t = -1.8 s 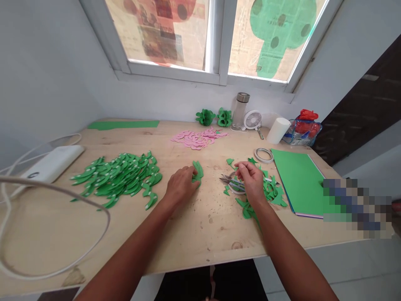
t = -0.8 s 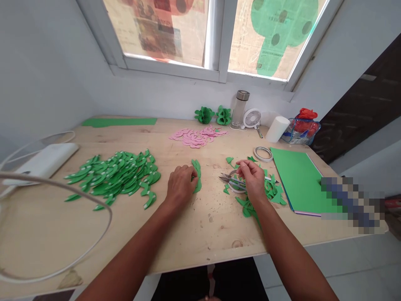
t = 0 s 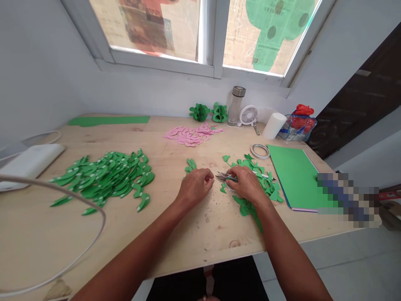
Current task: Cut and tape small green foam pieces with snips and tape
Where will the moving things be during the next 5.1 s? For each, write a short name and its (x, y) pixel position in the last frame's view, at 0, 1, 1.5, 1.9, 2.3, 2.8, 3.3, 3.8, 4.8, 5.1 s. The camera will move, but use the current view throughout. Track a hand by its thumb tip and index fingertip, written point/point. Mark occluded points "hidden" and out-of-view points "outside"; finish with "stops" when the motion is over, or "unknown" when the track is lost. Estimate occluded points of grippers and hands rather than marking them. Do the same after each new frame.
small black thread snips: (227, 176) (216, 170) (213, 172) (215, 174) (230, 166) (232, 165) (247, 154) (263, 157) (244, 148) (244, 148)
thin white tape roll: (231, 181) (231, 181) (231, 181) (231, 181) (231, 181) (231, 181) (231, 181) (239, 176) (222, 155) (223, 160)
left hand: (209, 181)/(211, 182) (216, 174)/(217, 177) (211, 173)/(212, 179) (211, 176)/(212, 180) (198, 167)/(198, 171) (187, 180)/(188, 180) (190, 175)/(191, 176) (246, 190)/(243, 186) (224, 167)/(223, 172) (225, 169)/(223, 174)
right hand: (229, 182)/(227, 177) (222, 173)/(219, 175) (217, 176)/(215, 175) (215, 179)/(214, 169) (226, 170)/(227, 163) (227, 169)/(229, 163) (241, 157)/(245, 155) (262, 151)/(261, 153) (238, 145)/(232, 149) (232, 149)/(231, 156)

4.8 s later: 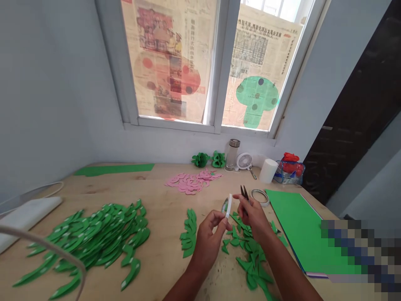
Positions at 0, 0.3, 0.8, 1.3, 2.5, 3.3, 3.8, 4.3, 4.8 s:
small black thread snips: (245, 196) (245, 196) (243, 210) (249, 207) (243, 215) (237, 207) (234, 210) stops
thin white tape roll: (227, 208) (227, 212) (227, 220) (231, 220) (229, 226) (228, 220) stops
left hand: (228, 219)/(227, 224) (229, 221)/(227, 227) (231, 223)/(230, 214) (230, 225)/(233, 222) (235, 224)/(236, 216) (229, 218)/(231, 217) (228, 217)/(231, 215) (226, 217)/(229, 217) (226, 218)/(229, 217)
right hand: (239, 195)/(234, 197) (234, 198)/(233, 206) (232, 209)/(233, 218) (240, 205)/(237, 210) (235, 216)/(233, 221) (239, 208)/(232, 212) (236, 210)/(227, 221) (235, 210)/(230, 222) (235, 210)/(230, 223)

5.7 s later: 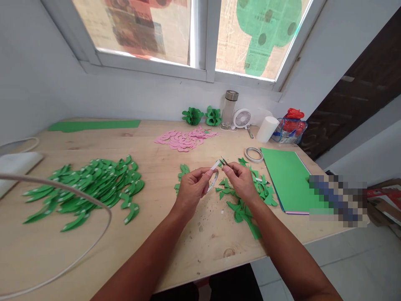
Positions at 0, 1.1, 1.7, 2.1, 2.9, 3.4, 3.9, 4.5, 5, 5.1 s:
right hand: (223, 168)/(225, 176) (222, 170)/(216, 173) (222, 170)/(216, 174) (223, 170)/(216, 174) (221, 171)/(218, 175) (220, 172)/(219, 177) (221, 172)/(217, 176) (221, 172)/(217, 175) (221, 171)/(220, 176) (220, 171)/(221, 176)

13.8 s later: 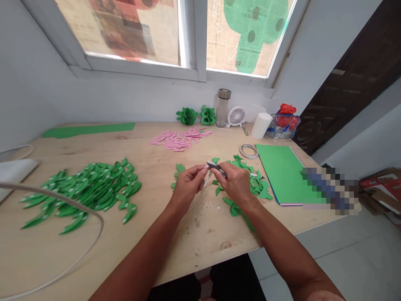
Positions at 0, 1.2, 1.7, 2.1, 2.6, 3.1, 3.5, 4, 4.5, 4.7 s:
small black thread snips: (217, 168) (227, 161) (226, 162) (225, 162) (215, 170) (209, 176) stops
thin white tape roll: (207, 177) hidden hidden hidden (228, 169) stops
right hand: (213, 169)/(219, 173) (222, 162)/(228, 163) (221, 164)/(227, 164) (220, 164)/(226, 165) (211, 173)/(218, 171) (204, 180)/(212, 177) (203, 182)/(211, 179) stops

